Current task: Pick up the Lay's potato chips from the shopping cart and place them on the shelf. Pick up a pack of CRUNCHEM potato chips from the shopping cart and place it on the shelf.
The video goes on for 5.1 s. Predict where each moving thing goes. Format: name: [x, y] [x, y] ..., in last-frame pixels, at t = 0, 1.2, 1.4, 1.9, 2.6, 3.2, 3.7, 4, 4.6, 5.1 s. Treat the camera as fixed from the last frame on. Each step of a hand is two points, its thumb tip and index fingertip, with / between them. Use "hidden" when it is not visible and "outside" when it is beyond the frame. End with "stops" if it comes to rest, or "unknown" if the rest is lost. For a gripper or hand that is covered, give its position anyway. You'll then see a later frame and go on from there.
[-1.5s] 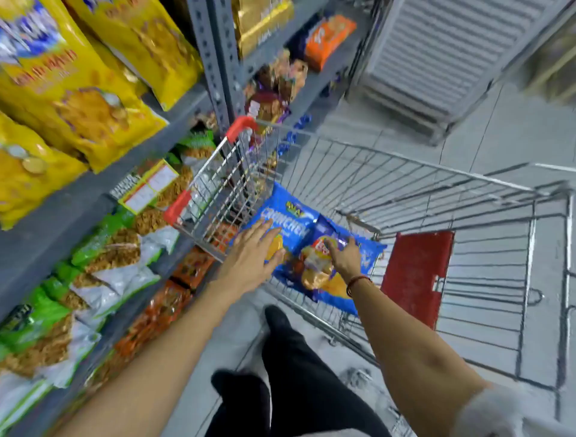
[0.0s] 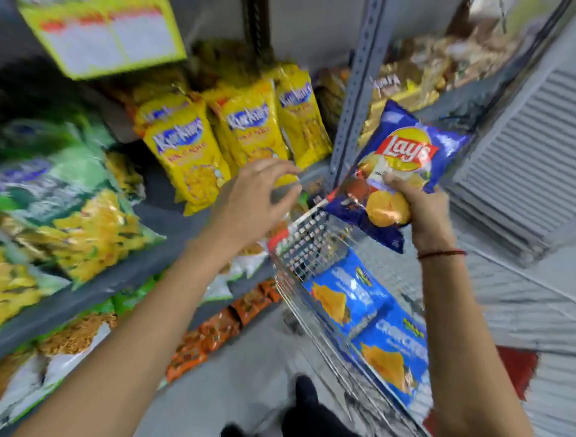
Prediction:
blue Balaji Crunchem chips bag: [344, 296] [344, 296] [344, 296] [344, 296] [344, 296] [344, 296] [342, 287] [345, 285] [372, 236] [413, 23]

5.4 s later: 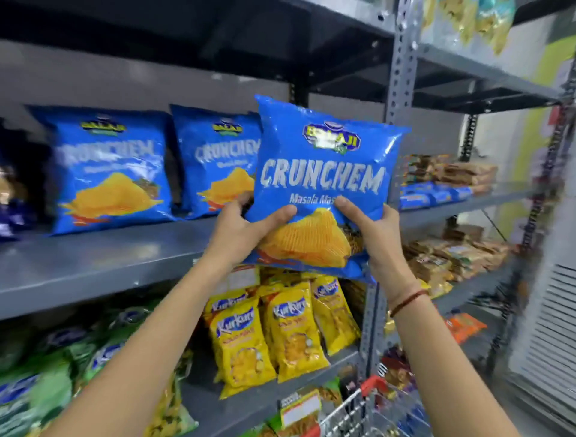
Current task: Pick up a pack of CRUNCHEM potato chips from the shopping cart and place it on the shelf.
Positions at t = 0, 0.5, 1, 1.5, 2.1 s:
blue Balaji Crunchem chips bag: [320, 187] [227, 157] [229, 170] [234, 172] hidden
left hand: [299, 209]/[282, 198] [212, 172]/[199, 170] [222, 180]/[192, 186] [279, 221]/[267, 202] outside
right hand: [335, 204]/[342, 197] [247, 160]/[255, 156] [245, 169]/[253, 173] [315, 213]/[322, 210] outside

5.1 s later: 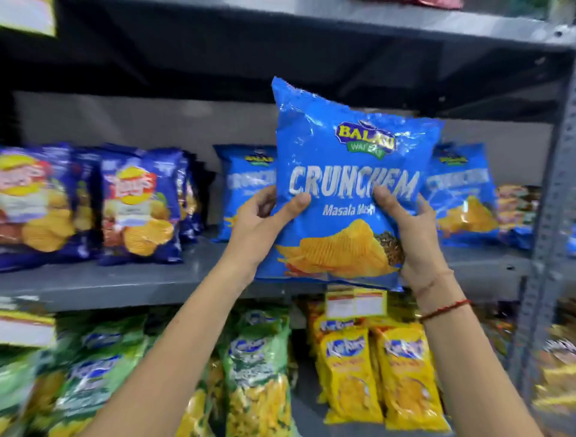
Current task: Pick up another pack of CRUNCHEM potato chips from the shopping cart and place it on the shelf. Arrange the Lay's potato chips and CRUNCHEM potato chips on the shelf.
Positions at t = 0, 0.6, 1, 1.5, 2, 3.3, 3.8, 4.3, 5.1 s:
dark blue Lay's chips bag: [140, 205] [140, 205] [140, 205] [140, 205] [143, 203] [130, 207] [123, 206] stops
blue Balaji Crunchem chips bag: [347, 191] [257, 191] [259, 198] [258, 200] [258, 200] [258, 200] [259, 198] [255, 197] [261, 193]
left hand: [308, 201]/[299, 190] [222, 182]/[231, 187] [220, 182]/[231, 195] [211, 195]/[200, 189] [107, 254]/[95, 239] [97, 267]/[100, 279] [227, 204]/[215, 189] [233, 181]/[227, 192] [245, 183]/[217, 167]
right hand: [374, 194]/[373, 186] [270, 179]/[278, 178] [275, 179]/[290, 179] [262, 185]/[280, 167] [141, 246]/[184, 215] [147, 230]/[173, 219] [265, 194]/[305, 181] [260, 183]/[277, 190] [280, 201]/[315, 180]

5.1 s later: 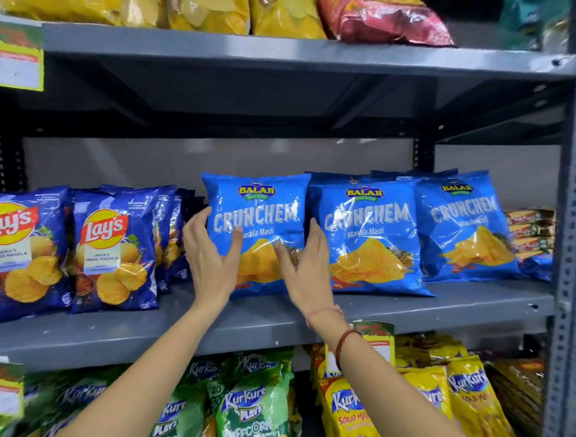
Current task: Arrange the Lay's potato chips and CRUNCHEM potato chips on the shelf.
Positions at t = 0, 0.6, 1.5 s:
left hand: [238, 225]/[211, 208] [350, 232]/[314, 236] [383, 253]/[347, 239]
right hand: [276, 242]/[313, 218] [391, 227]/[402, 236] [394, 221]/[398, 222]

